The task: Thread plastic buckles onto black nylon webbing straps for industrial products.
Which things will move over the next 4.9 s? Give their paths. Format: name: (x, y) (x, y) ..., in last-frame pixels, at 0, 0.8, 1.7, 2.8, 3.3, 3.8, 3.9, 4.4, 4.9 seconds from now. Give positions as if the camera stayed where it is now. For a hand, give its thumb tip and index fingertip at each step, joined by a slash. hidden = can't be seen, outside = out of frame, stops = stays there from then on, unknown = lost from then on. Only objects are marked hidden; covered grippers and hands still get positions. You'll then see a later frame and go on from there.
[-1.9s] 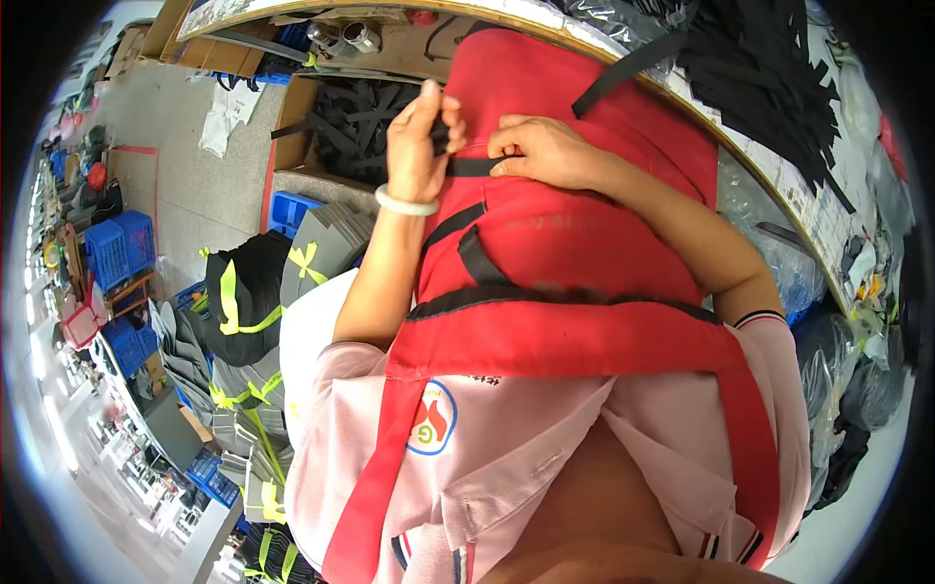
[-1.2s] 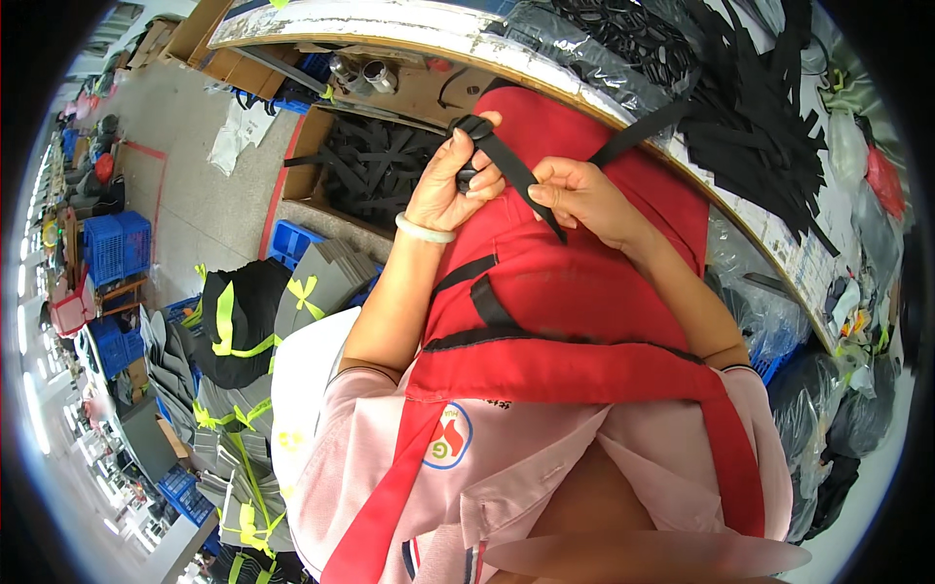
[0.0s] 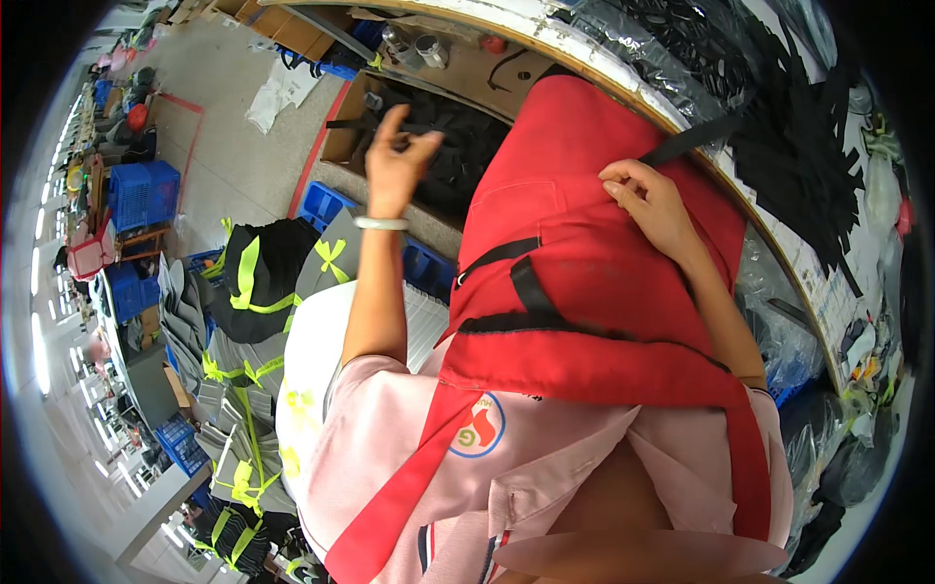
black webbing strap: (695, 137) (695, 137) (695, 137) (695, 137) (712, 152) (681, 172) (680, 177) (664, 219) (684, 157)
black plastic buckle: hidden (605, 172) (585, 162) (611, 179) (589, 166) (582, 162) (579, 163) (647, 247) (638, 174)
small bunch of black plastic buckles: (519, 167) (560, 203) (558, 195) (576, 201) (560, 195) (551, 192) (548, 196) (623, 217) (600, 166)
left hand: (439, 138)/(412, 112) (585, 172)/(600, 185) (574, 153)/(585, 172) (605, 183)/(609, 179) (583, 159)/(587, 162) (577, 163)/(578, 157) (578, 170)/(579, 161) (640, 246)/(644, 243) (635, 180)/(635, 171)
right hand: (613, 190)/(607, 177) (619, 175)/(607, 185) (628, 150)/(624, 125) (611, 194)/(600, 194) (643, 166)/(638, 156) (662, 200)/(667, 197) (674, 210)/(674, 203) (674, 229)/(672, 200) (690, 155)/(669, 154)

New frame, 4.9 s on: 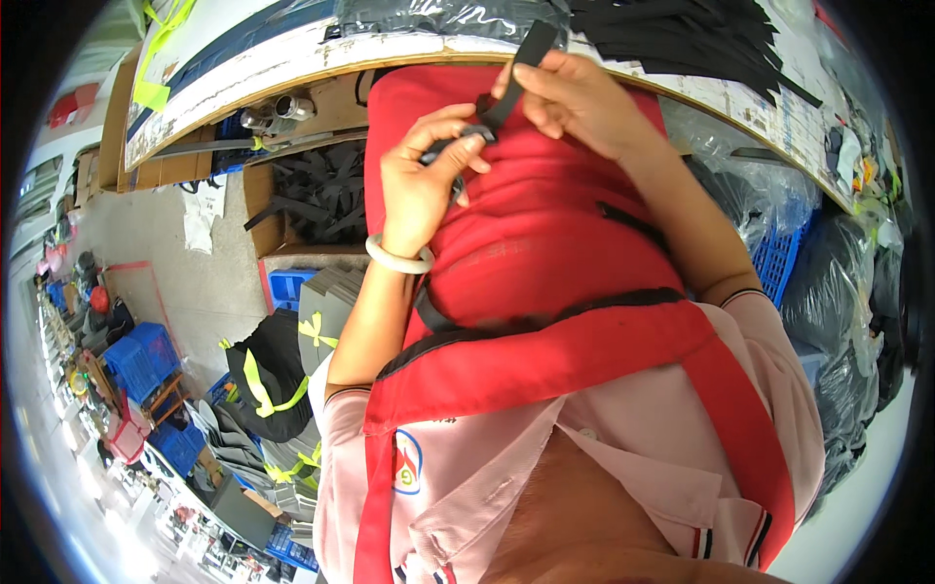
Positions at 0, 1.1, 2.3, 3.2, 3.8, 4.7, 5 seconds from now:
black webbing strap: (514, 85) (469, 114) hidden hidden hidden hidden hidden
black plastic buckle: (479, 134) (456, 119) hidden hidden hidden hidden hidden
small bunch of black plastic buckles: (437, 153) (439, 172) hidden (427, 154) (451, 160) (427, 136) (432, 137)
black plastic buckle: hidden hidden hidden (439, 111) (466, 116) (461, 97) (459, 96)
left hand: (478, 143)/(476, 133) (449, 126)/(458, 121) (279, 211)/(282, 200) (429, 113)/(441, 115) (460, 118)/(468, 125) (457, 114)/(451, 101) (460, 115)/(452, 102)
right hand: (515, 80)/(499, 92) (475, 122)/(472, 118) (406, 183)/(411, 187) (527, 86)/(522, 80) outside (494, 100)/(494, 117) (478, 87)/(471, 96)

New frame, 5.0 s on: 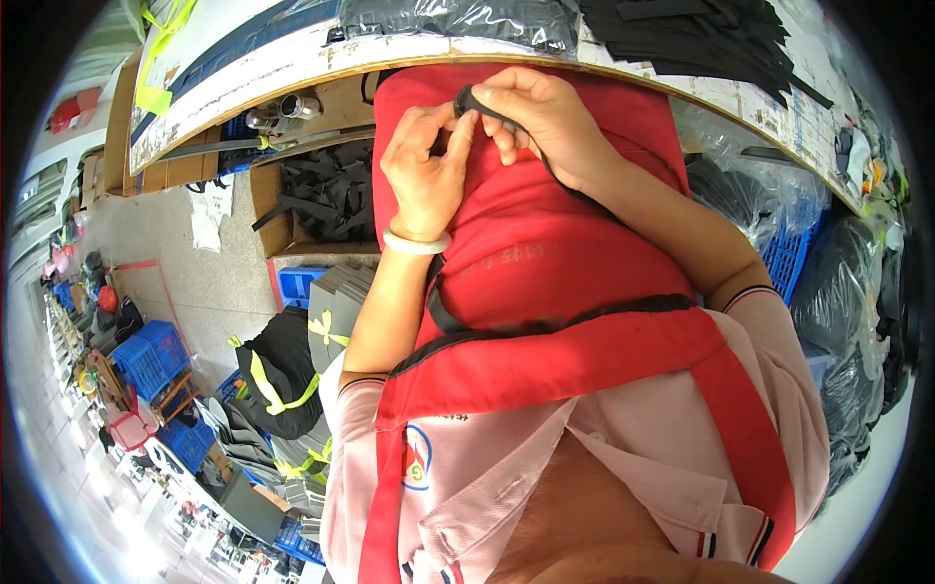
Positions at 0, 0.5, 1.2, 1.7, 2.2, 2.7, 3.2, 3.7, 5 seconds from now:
small bunch of black plastic buckles: (440, 143) (445, 160) hidden hidden (402, 194) (448, 174) (467, 155) (478, 158) hidden
black webbing strap: (549, 166) (540, 152) (554, 159) (512, 161) hidden hidden hidden hidden hidden
black plastic buckle: (466, 101) (465, 108) (470, 103) (451, 158) hidden hidden hidden hidden hidden
black webbing strap: hidden hidden hidden hidden hidden hidden hidden (625, 34) (554, 151)
black plastic buckle: hidden hidden hidden hidden hidden (465, 160) (470, 111) (487, 112) (497, 108)
left hand: (468, 119)/(459, 107) (447, 114)/(462, 113) (459, 110)/(460, 99) (424, 164)/(430, 149) (419, 200)/(384, 139) (478, 172)/(457, 111) (466, 118)/(475, 118) (479, 117)/(493, 129) (493, 129)/(493, 119)
right hand: (486, 92)/(478, 100) (481, 104)/(469, 100) (498, 116)/(500, 109) (471, 111)/(465, 124) (447, 165)/(446, 168) (471, 142)/(468, 148) (523, 104)/(523, 100) (613, 22)/(610, 14) (516, 101)/(498, 110)

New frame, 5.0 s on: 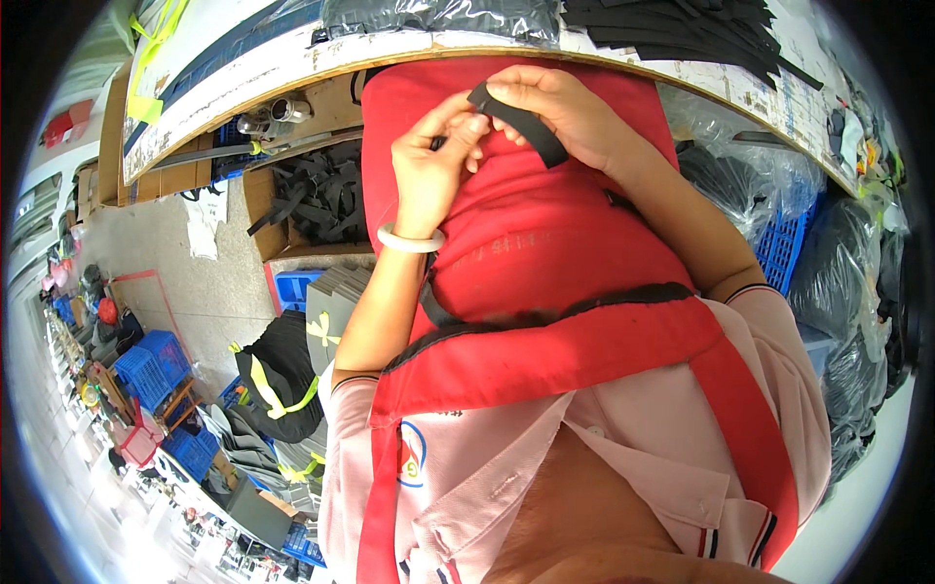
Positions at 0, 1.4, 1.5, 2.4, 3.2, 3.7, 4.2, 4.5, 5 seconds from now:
black webbing strap: (541, 139) (324, 162) hidden hidden hidden hidden hidden hidden hidden
black plastic buckle: (481, 98) (264, 214) hidden hidden hidden hidden hidden hidden hidden
black webbing strap: hidden (583, 18) (577, 29) (505, 159) (502, 162) (474, 148) (444, 151) (268, 178) hidden
black plastic buckle: (437, 143) (256, 250) (292, 218) (442, 126) (449, 126) (450, 128) (408, 177) (267, 227) hidden
left hand: (478, 119)/(478, 109) (246, 237)/(247, 221) (294, 221)/(291, 196) (449, 146)/(454, 136) (437, 141)/(446, 129) (440, 130)/(444, 119) (384, 179)/(383, 166) (273, 237)/(258, 226) unknown
right hand: (499, 90)/(482, 100) (583, 23)/(577, 2) (588, 13)/outside (457, 124)/(461, 144) (466, 124)/(454, 128) (469, 134)/(471, 125) (466, 100)/(465, 110) (470, 133)/(471, 139) (813, 150)/(828, 114)

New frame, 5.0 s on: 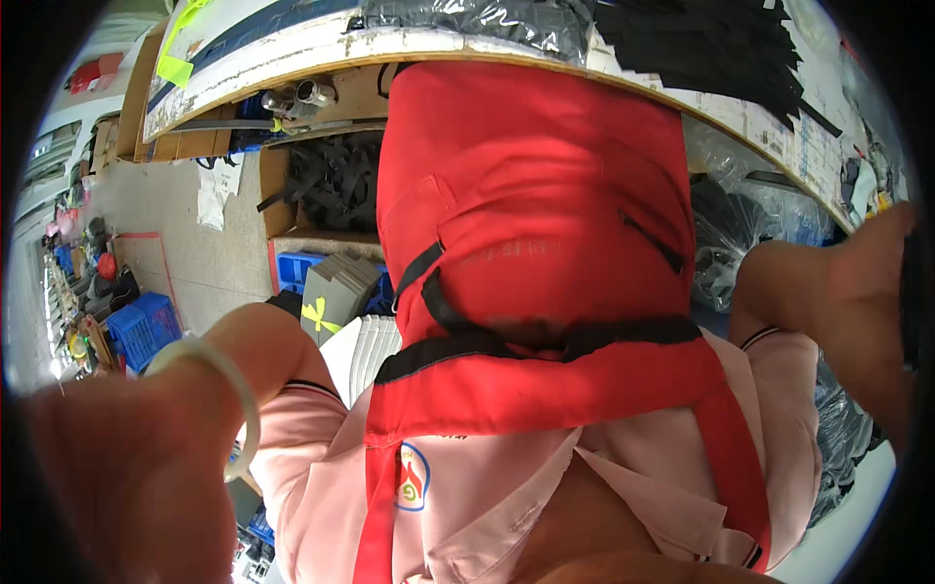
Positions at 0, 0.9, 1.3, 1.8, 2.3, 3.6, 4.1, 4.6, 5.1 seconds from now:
handful of black plastic buckles: hidden hidden hidden hidden outside outside (477, 51) (496, 127) (490, 176)
black plastic buckle: hidden hidden hidden hidden hidden hidden hidden (541, 104) (539, 146)

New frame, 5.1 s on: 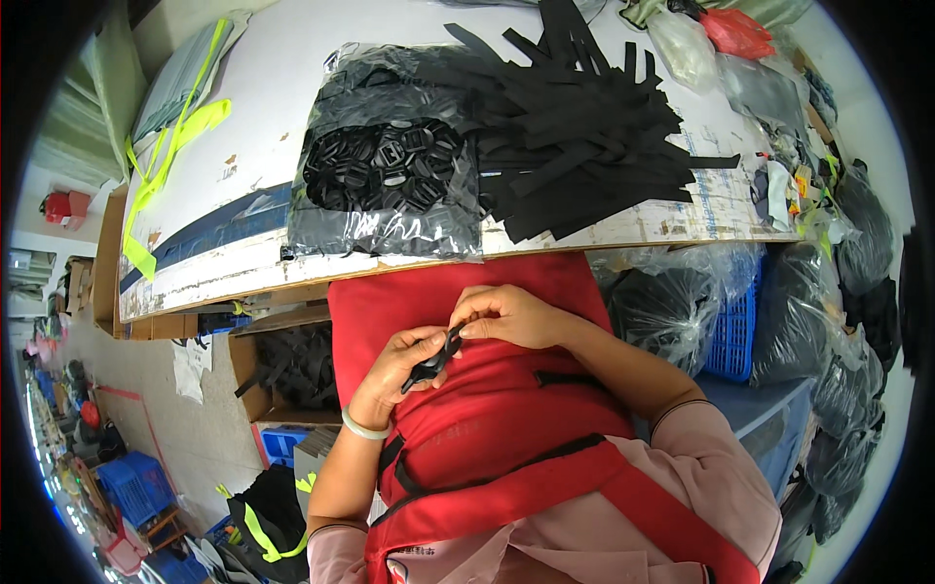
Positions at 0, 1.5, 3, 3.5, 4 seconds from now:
handful of black plastic buckles: (422, 372) (441, 363) (418, 360) (397, 346) (399, 351)
black plastic buckle: (454, 337) (457, 322) (437, 317) (431, 318) (431, 325)
black webbing strap: hidden hidden (438, 339) (431, 314) (425, 319)
left hand: (435, 333)/(455, 333) (449, 323)/(457, 336) (422, 320)/(432, 312) (426, 325)/(424, 312) (423, 330)/(422, 319)
right hand: (467, 335)/(455, 332) (535, 178)/(527, 162) (452, 333)/(457, 328) (449, 334)/(464, 343) (442, 324)/(448, 339)

